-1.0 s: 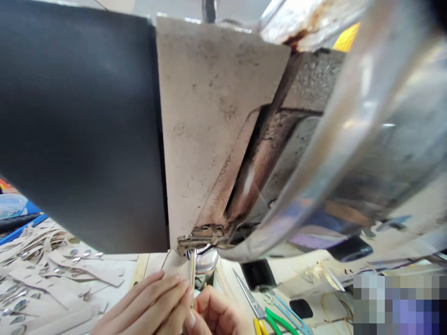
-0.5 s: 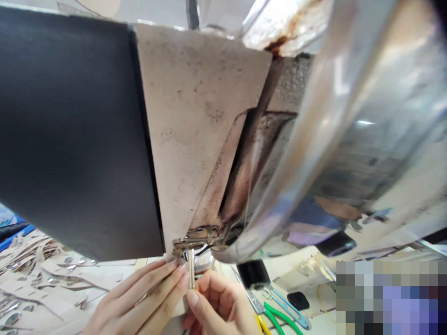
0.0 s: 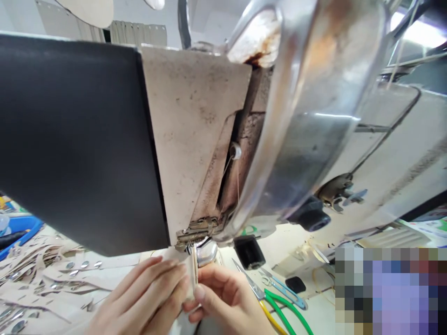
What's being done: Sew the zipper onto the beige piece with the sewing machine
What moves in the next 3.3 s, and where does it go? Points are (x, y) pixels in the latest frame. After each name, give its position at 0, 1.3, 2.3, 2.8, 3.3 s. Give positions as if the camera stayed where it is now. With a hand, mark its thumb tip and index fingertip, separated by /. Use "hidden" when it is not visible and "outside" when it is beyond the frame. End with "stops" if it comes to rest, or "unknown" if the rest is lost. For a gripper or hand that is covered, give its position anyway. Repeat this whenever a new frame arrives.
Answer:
beige boot piece with zipper: (190, 279) (186, 295) (192, 297) (195, 290) (193, 294)
left hand: (169, 302)/(185, 286) (183, 271)/(195, 273) (173, 293)/(189, 281) unknown
right hand: (191, 296)/(182, 288) (194, 272)/(192, 282) (202, 277)/(185, 270) (209, 279)/(194, 274) (208, 266)/(198, 257)

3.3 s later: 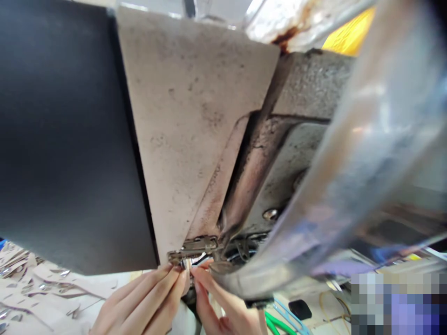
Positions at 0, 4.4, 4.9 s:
beige boot piece with zipper: (184, 316) outside outside
right hand: (203, 284)/(192, 273) outside outside

